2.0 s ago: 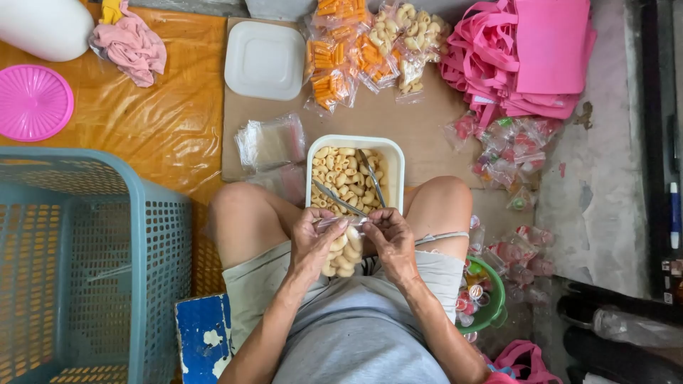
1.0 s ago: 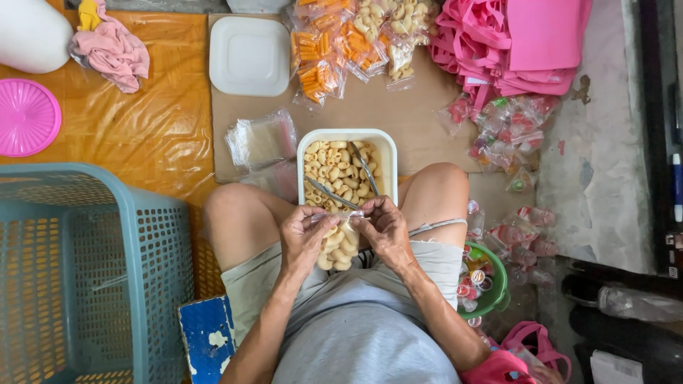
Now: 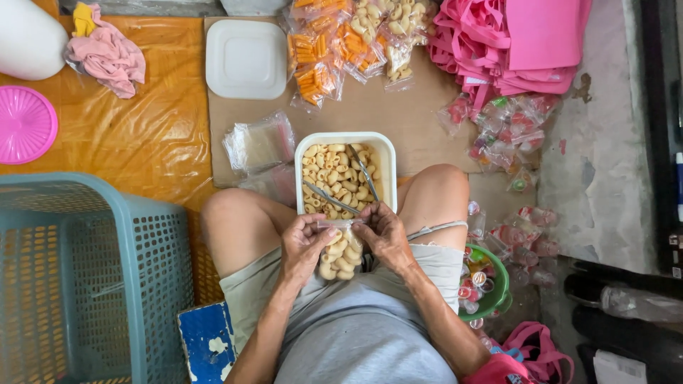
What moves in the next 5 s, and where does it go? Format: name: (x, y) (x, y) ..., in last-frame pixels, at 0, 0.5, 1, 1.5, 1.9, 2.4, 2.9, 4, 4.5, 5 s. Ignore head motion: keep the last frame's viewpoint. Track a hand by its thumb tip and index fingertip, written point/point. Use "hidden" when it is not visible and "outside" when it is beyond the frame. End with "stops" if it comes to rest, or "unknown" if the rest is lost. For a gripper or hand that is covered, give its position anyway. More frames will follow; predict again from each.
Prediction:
left hand: (336, 230)/(325, 214) (349, 234)/(338, 210) (341, 228)/(334, 214) (345, 233)/(338, 212) (337, 236)/(331, 217) (318, 234)/(314, 223) (336, 239)/(328, 219) (320, 218)/(325, 215) outside/(231, 383) (323, 302)/(304, 307)
right hand: (352, 227)/(357, 217) (354, 229)/(359, 219) (352, 226)/(359, 216) (351, 226)/(359, 219) (355, 224)/(366, 221) (363, 221)/(372, 214) (342, 239)/(340, 241) (343, 252)/(346, 250) (419, 189)/(439, 167) (402, 197)/(426, 173)

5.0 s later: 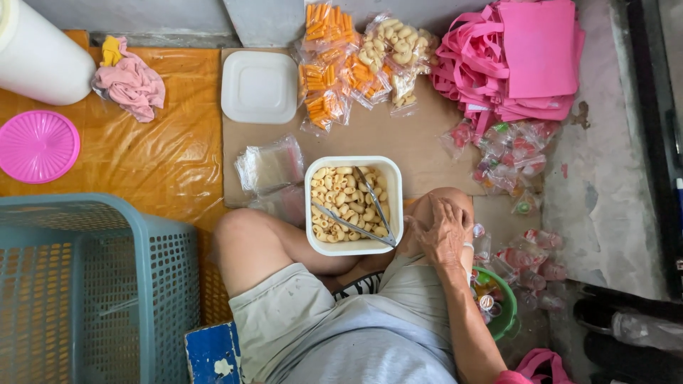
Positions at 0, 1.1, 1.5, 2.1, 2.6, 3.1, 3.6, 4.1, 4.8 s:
small clear zip bag: hidden hidden hidden hidden hidden hidden hidden (271, 204) (299, 227)
right hand: (407, 220)/(431, 197) (404, 212)/(425, 197) (404, 211)/(423, 197) (401, 210)/(421, 203) (401, 208)/(418, 200) (400, 207)/(417, 199) (399, 208)/(418, 201) (381, 227)/(401, 200) (383, 247)/(387, 232)

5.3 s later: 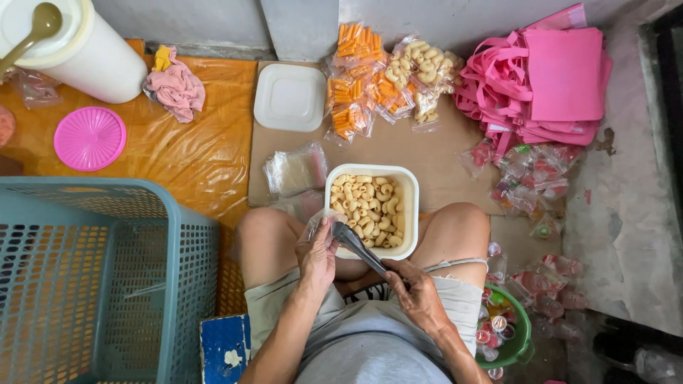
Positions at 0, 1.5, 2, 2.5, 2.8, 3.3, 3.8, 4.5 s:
small clear zip bag: (321, 228) (287, 232) (298, 229) stops
metal tongs: (366, 254) (398, 249) (397, 242) (365, 253) (410, 234) (394, 227) (366, 250) (396, 210)
left hand: (328, 219)/(325, 215) (297, 219)/(296, 219) (308, 215)/(310, 215) (307, 210)/(315, 210) (302, 212)/(305, 213) (307, 215)/(311, 215) (313, 211)/(315, 210) (307, 215)/(309, 214)
right hand: (387, 274)/(383, 261) (408, 269)/(407, 249) (406, 261)/(406, 248) (376, 282)/(382, 250) (412, 257)/(423, 238) (397, 252)/(410, 245) (381, 274)/(382, 249) (391, 223)/(411, 228)

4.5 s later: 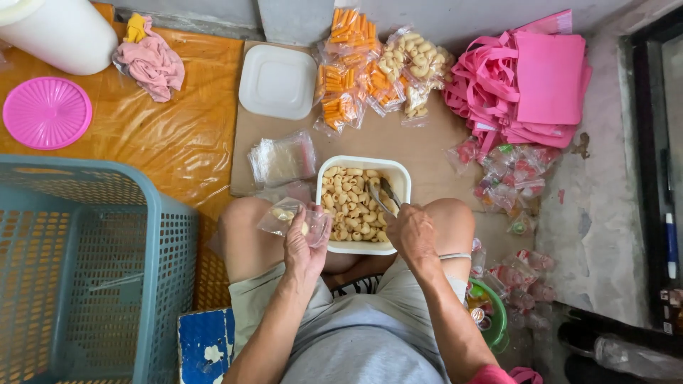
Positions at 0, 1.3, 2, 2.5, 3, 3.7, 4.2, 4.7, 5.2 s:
small clear zip bag: (295, 221) (293, 210) (284, 211) (291, 211) (307, 212) (291, 211) (308, 209) (308, 210) (301, 211)
metal tongs: (388, 203) (356, 245) (398, 212) (393, 211) (354, 244) (379, 212) (354, 243) stops
left hand: (302, 206)/(302, 205) (298, 198)/(302, 199) (291, 203)/(291, 199) (296, 202)/(296, 199) (313, 207)/(316, 203) (292, 203)/(297, 199) (313, 207)/(320, 197) (305, 210)/(317, 199) (288, 209)/(304, 195)
right hand: (384, 216)/(403, 222) (367, 270)/(373, 246) (400, 235)/(411, 219) (396, 229)/(402, 221) (360, 261)/(365, 245) (380, 229)/(391, 218) (360, 261)/(364, 241) (360, 261)/(363, 240) (363, 271)/(373, 243)

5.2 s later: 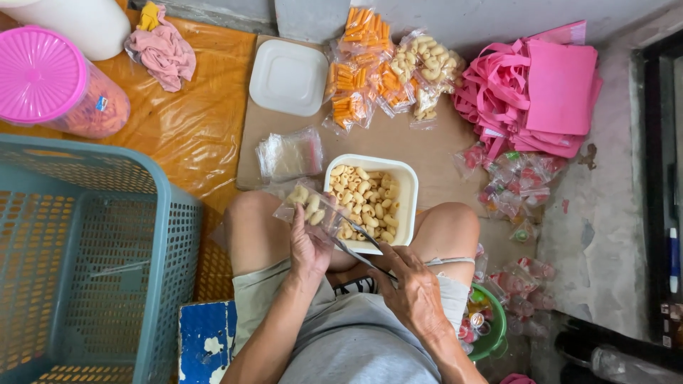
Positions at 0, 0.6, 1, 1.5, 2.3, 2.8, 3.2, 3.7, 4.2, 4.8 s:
small clear zip bag: (311, 209) (300, 211) (302, 209) (308, 204) (300, 211) (305, 208) (301, 208) (294, 213) (309, 209) (313, 211)
metal tongs: (362, 246) (388, 214) (387, 219) (369, 241) (369, 240) (371, 247) (356, 244) (357, 233) (369, 238) (366, 239)
left hand: (298, 206)/(314, 193) (303, 204)/(304, 198) (305, 199)/(306, 193) (314, 199)/(312, 194) (301, 205)/(304, 198) (311, 204)/(310, 198) (297, 202)/(301, 197) (297, 205)/(298, 204) (310, 200)/(313, 197) (319, 206)/(322, 199)
right hand: (371, 271)/(382, 244) (388, 233)/(401, 227) (392, 234)/(401, 229) (379, 270)/(389, 246) (380, 254)/(380, 239) (386, 266)/(389, 243) (370, 268)/(374, 243) (371, 239)/(375, 231) (389, 257)/(387, 243) (375, 258)/(380, 238)

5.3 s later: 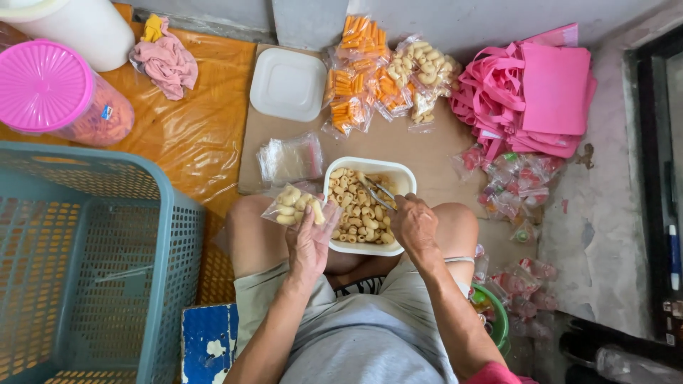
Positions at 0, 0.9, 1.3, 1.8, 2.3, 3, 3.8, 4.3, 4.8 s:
small clear zip bag: (301, 210) (308, 211) (303, 207) (309, 211) (315, 217) (302, 219) stops
metal tongs: (381, 195) (370, 250) (358, 247) (368, 242) (371, 244) (392, 230) (353, 242) (389, 237) (403, 232)
left hand: (310, 205)/(310, 195) (312, 208)/(316, 198) (312, 206)/(317, 199) (313, 209)/(319, 202) (293, 211)/(313, 197) (296, 206)/(301, 202) (303, 205)/(315, 203) (312, 206)/(311, 201) (305, 203)/(307, 199)
right hand: (389, 212)/(395, 206) (384, 269)/(384, 245) (374, 271)/(377, 244) (382, 258)/(385, 242) (385, 261)/(386, 244) (410, 239)/(420, 233) (384, 253)/(379, 240) (401, 249)/(410, 242) (409, 245)/(417, 236)

